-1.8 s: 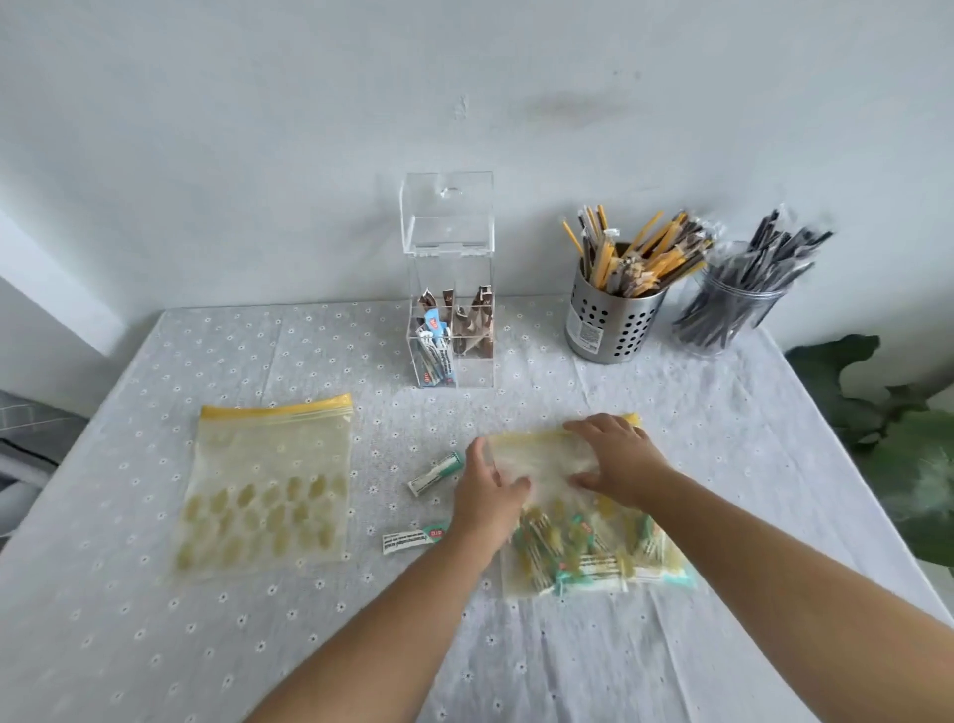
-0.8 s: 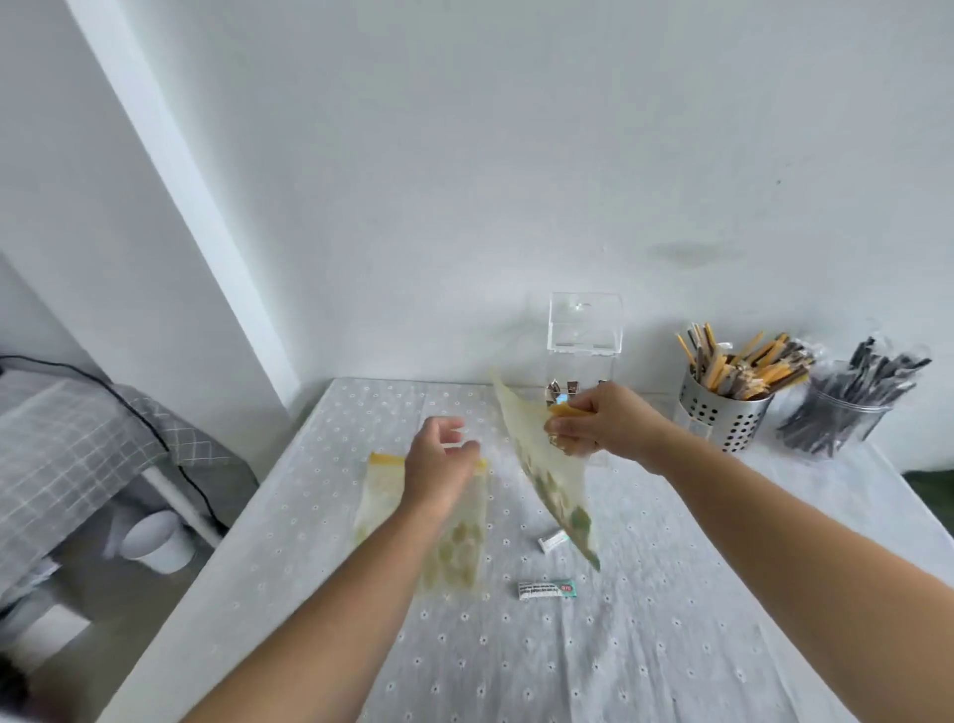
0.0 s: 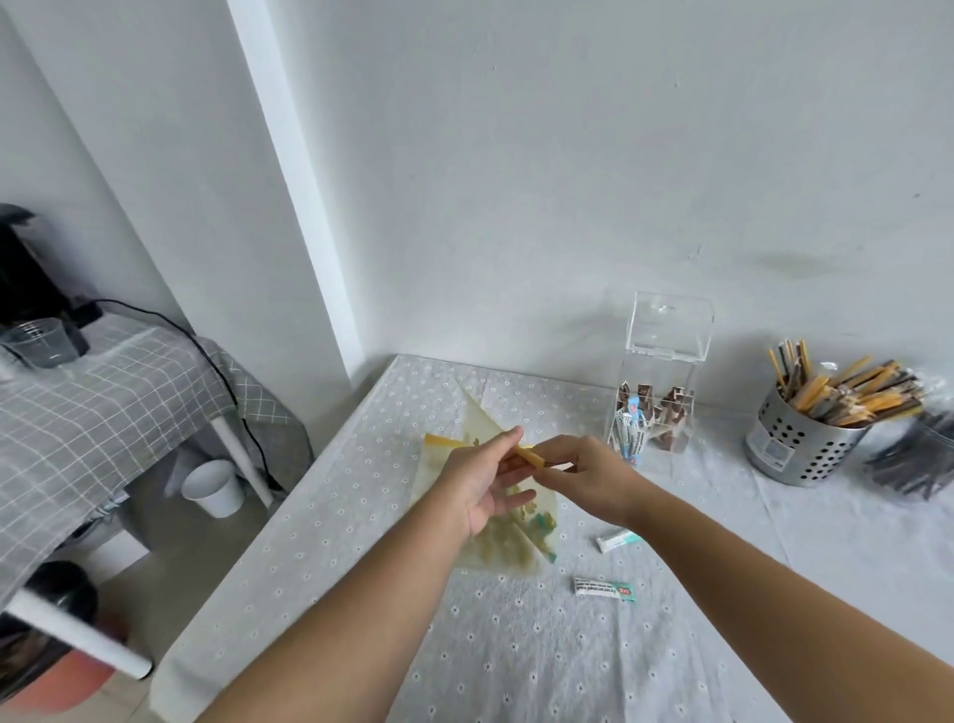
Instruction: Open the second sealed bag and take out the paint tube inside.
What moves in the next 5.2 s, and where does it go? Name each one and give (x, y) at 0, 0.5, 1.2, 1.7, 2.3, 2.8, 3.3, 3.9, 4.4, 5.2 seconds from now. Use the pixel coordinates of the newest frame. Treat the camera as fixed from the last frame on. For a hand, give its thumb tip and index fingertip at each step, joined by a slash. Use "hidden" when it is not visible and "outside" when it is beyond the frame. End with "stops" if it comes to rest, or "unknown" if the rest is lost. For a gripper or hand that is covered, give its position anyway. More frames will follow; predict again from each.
yellow patterned zip bag: (504, 474) (525, 478) (540, 489) (537, 494) (523, 496) (523, 491) (528, 480) (526, 465) (531, 473) (518, 478)
left hand: (529, 432)/(534, 449) (542, 467)/(546, 465) (546, 479)/(555, 477) (543, 461)/(536, 467) (530, 468)/(526, 470) (481, 428)/(479, 434) (518, 437)/(510, 442) (476, 412)/(473, 410) (494, 468)/(496, 435) (487, 464)/(518, 410)
right hand: (533, 472)/(511, 464) (547, 457)/(542, 470) (573, 466)/(576, 472) (542, 459)/(544, 466) (540, 451)/(542, 443) (578, 441)/(582, 446) (546, 410)/(550, 419) (565, 416)/(573, 426) (558, 424)/(564, 433) (531, 448)/(515, 440)

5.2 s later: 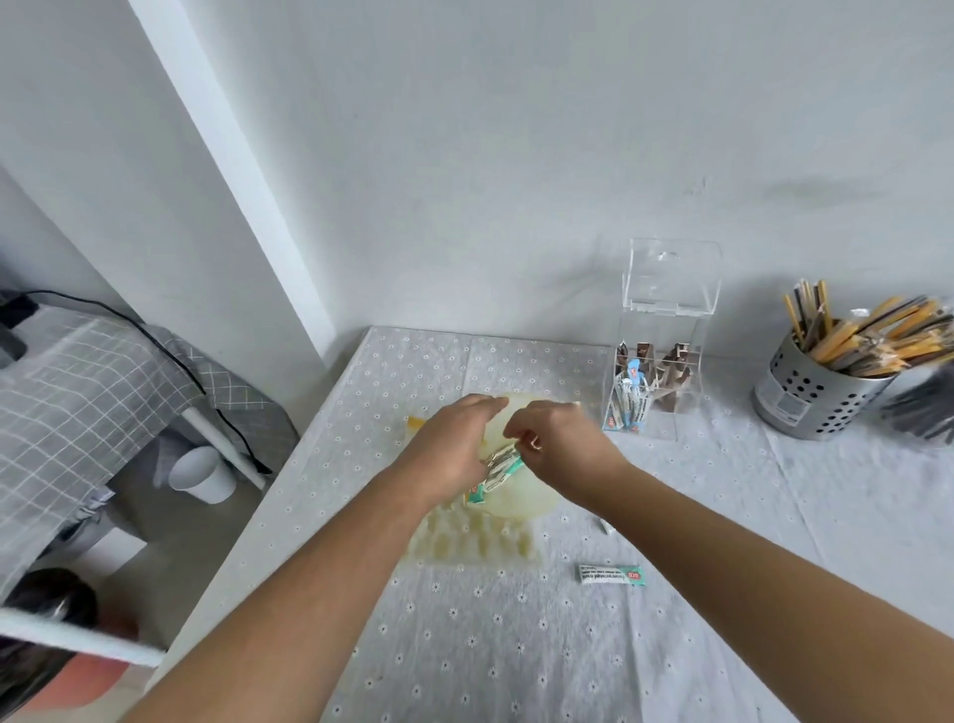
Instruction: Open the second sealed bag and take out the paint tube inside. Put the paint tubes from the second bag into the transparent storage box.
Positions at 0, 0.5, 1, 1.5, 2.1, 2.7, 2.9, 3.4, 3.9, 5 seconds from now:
yellow patterned zip bag: (511, 474) (520, 470) (519, 463) (524, 458) (516, 459) (515, 456) (513, 447) (546, 435) (562, 431) (547, 441)
bunch of white and teal paint tubes: hidden hidden hidden hidden (497, 472) (509, 462) (513, 456) (682, 341) (679, 383) (672, 402)
left hand: (474, 461)/(506, 395) (499, 454)/(535, 390) (501, 447)/(527, 384) (484, 456)/(524, 396) (478, 453)/(516, 391) (486, 451)/(518, 385) (494, 440)/(519, 376) (529, 420)/(545, 363) (552, 419)/(551, 362) (529, 444)/(541, 369)
right hand: (524, 437)/(505, 429) (529, 466)/(511, 445) (501, 461)/(503, 461) (497, 500)/(484, 467) (495, 473)/(486, 452) (523, 447)/(516, 454) (532, 438)/(525, 435) (690, 332)/(686, 327) (685, 361)/(672, 367) (567, 415)/(556, 407)

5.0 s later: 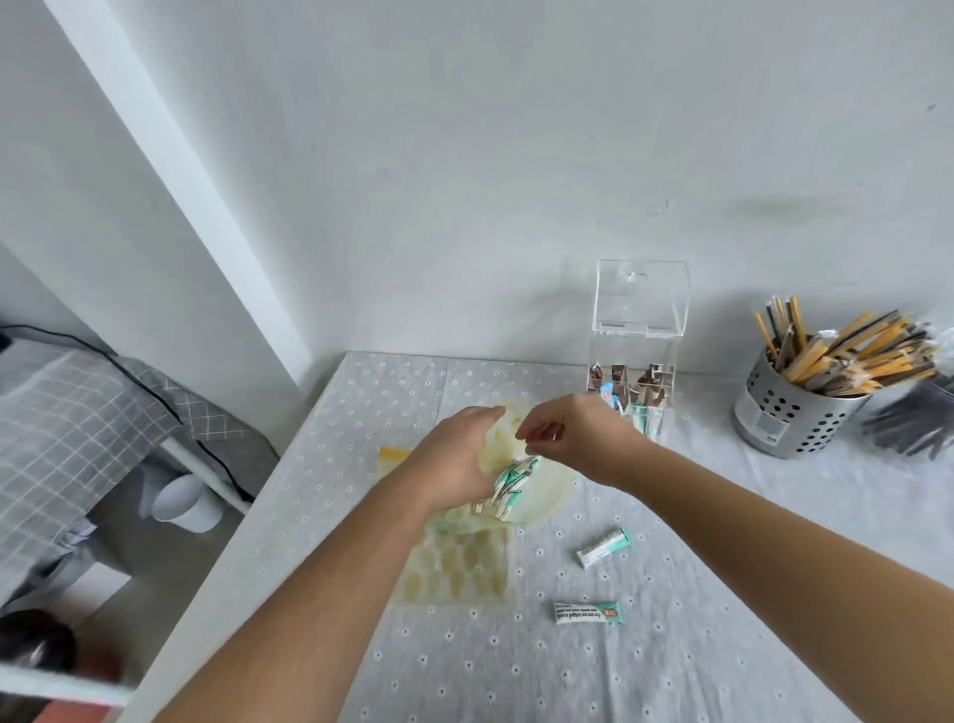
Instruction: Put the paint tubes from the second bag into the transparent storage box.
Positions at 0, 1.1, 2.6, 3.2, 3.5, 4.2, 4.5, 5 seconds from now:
yellow patterned zip bag: (511, 477) (496, 503) (505, 478) (509, 471) stops
bunch of white and teal paint tubes: hidden hidden (543, 431) (652, 376) (652, 388) (649, 416) (648, 416) (642, 429)
left hand: (491, 481)/(504, 400) (463, 508)/(498, 424) (471, 486)/(490, 406) (478, 487)/(497, 407) (479, 486)/(501, 407) (481, 486)/(505, 408) (476, 477)/(500, 403) (479, 478)/(501, 403)
right hand: (531, 449)/(520, 440) (500, 492)/(492, 494) (549, 423)/(554, 426) (658, 364)/(661, 371) (661, 374)/(664, 382) (651, 402)/(654, 398) (657, 401)/(651, 400) (645, 388)/(637, 389)

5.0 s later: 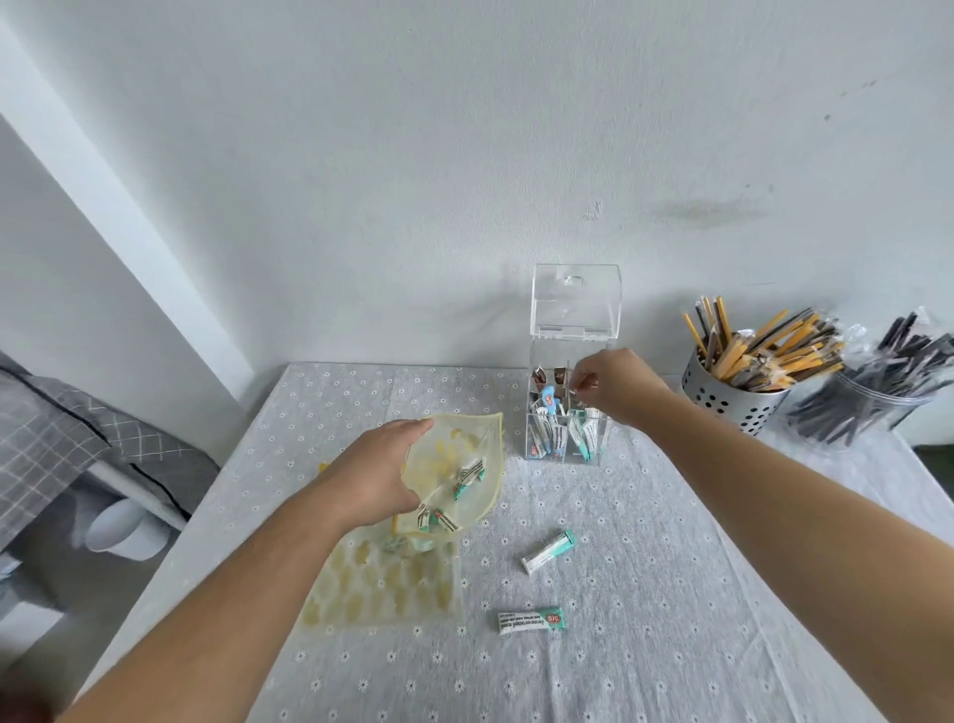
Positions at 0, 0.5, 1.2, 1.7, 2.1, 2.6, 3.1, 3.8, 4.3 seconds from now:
yellow patterned zip bag: (447, 480) (441, 503) (435, 507) (436, 506) (448, 483) (441, 474) (444, 471) stops
bunch of white and teal paint tubes: hidden hidden hidden (436, 500) (537, 404) (590, 399) (587, 418) stops
left hand: (412, 493)/(436, 414) (398, 516)/(435, 431) (385, 507)/(428, 427) (393, 504)/(432, 424) (414, 486)/(436, 411) (405, 481)/(431, 412) stops
right hand: (582, 392)/(575, 393) (431, 532)/(438, 505) (430, 531)/(441, 516) (448, 481)/(431, 488) (550, 395)/(535, 389) (606, 368)/(583, 382) (592, 392)/(575, 399) (606, 407)/(592, 408) (604, 394)/(602, 406)

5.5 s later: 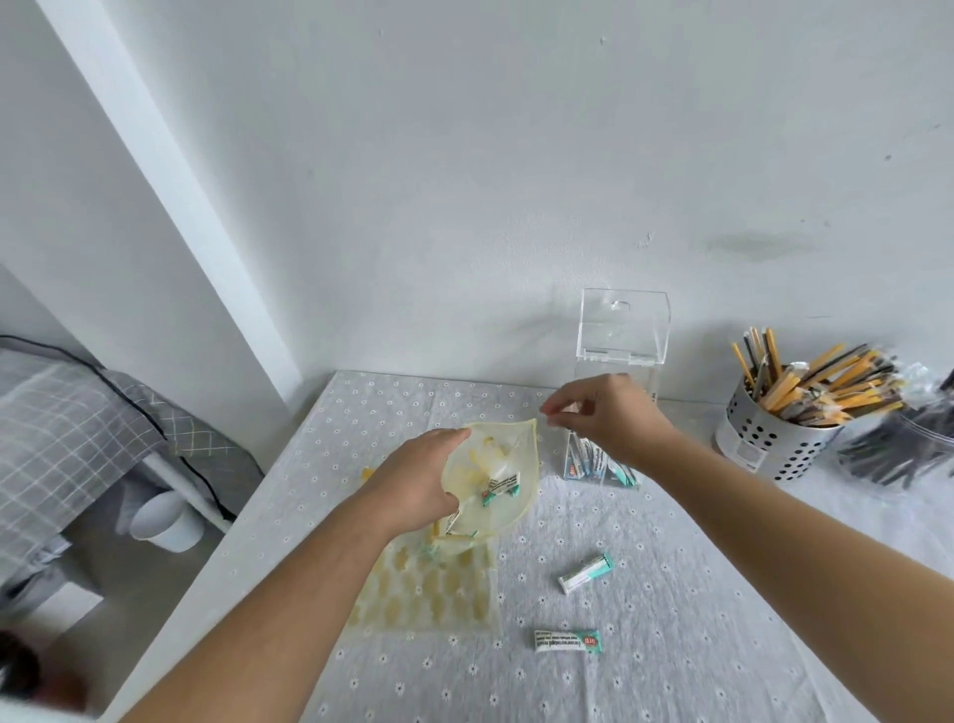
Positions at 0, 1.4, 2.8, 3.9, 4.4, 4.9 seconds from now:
yellow patterned zip bag: (483, 484) (462, 509) (492, 485) (484, 482) (489, 481) (493, 509)
bunch of white and teal paint tubes: hidden hidden (601, 412) (628, 445) stops
bunch of white and teal paint tubes: (501, 487) hidden (490, 494) (492, 487) (492, 491) (481, 502)
left hand: (451, 496)/(471, 423) (418, 519)/(457, 435) (455, 493)/(479, 418) (446, 494)/(476, 420) (452, 493)/(476, 418) (463, 528)/(487, 437)
right hand: (551, 421)/(544, 412) (458, 529)/(448, 527) (616, 404)/(604, 398) (640, 423)/(620, 433) (575, 410)/(567, 395) (496, 514)/(492, 486)

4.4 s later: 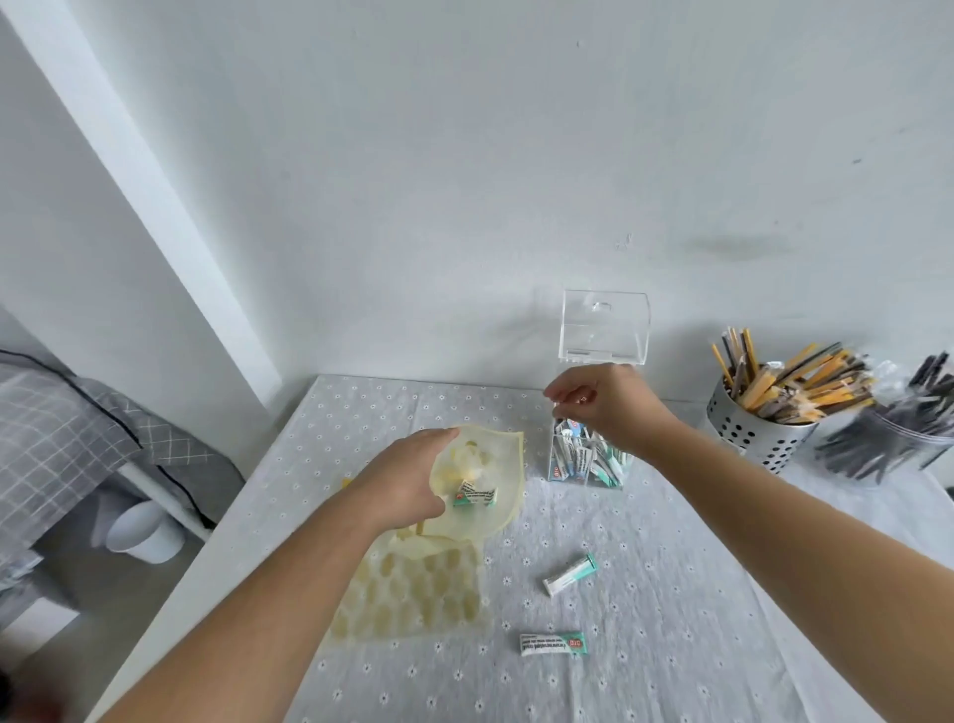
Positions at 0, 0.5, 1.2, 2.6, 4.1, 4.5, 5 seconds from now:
yellow patterned zip bag: (471, 486) (475, 514) (485, 513) (481, 498) (487, 489) (476, 489) (423, 519)
bunch of white and teal paint tubes: (474, 496) (463, 508) (482, 505) (601, 420) (610, 439) stops
left hand: (433, 499)/(458, 423) (445, 534)/(469, 442) (453, 530)/(484, 444) (441, 525)/(470, 437) (448, 519)/(473, 438) (419, 500)/(480, 435) (331, 482)/(360, 481)
right hand: (556, 413)/(548, 398) (479, 518)/(475, 490) (488, 512)/(493, 494) (598, 411)/(608, 410) (625, 431)/(610, 435) (544, 479)/(525, 410) (471, 479)/(468, 483)

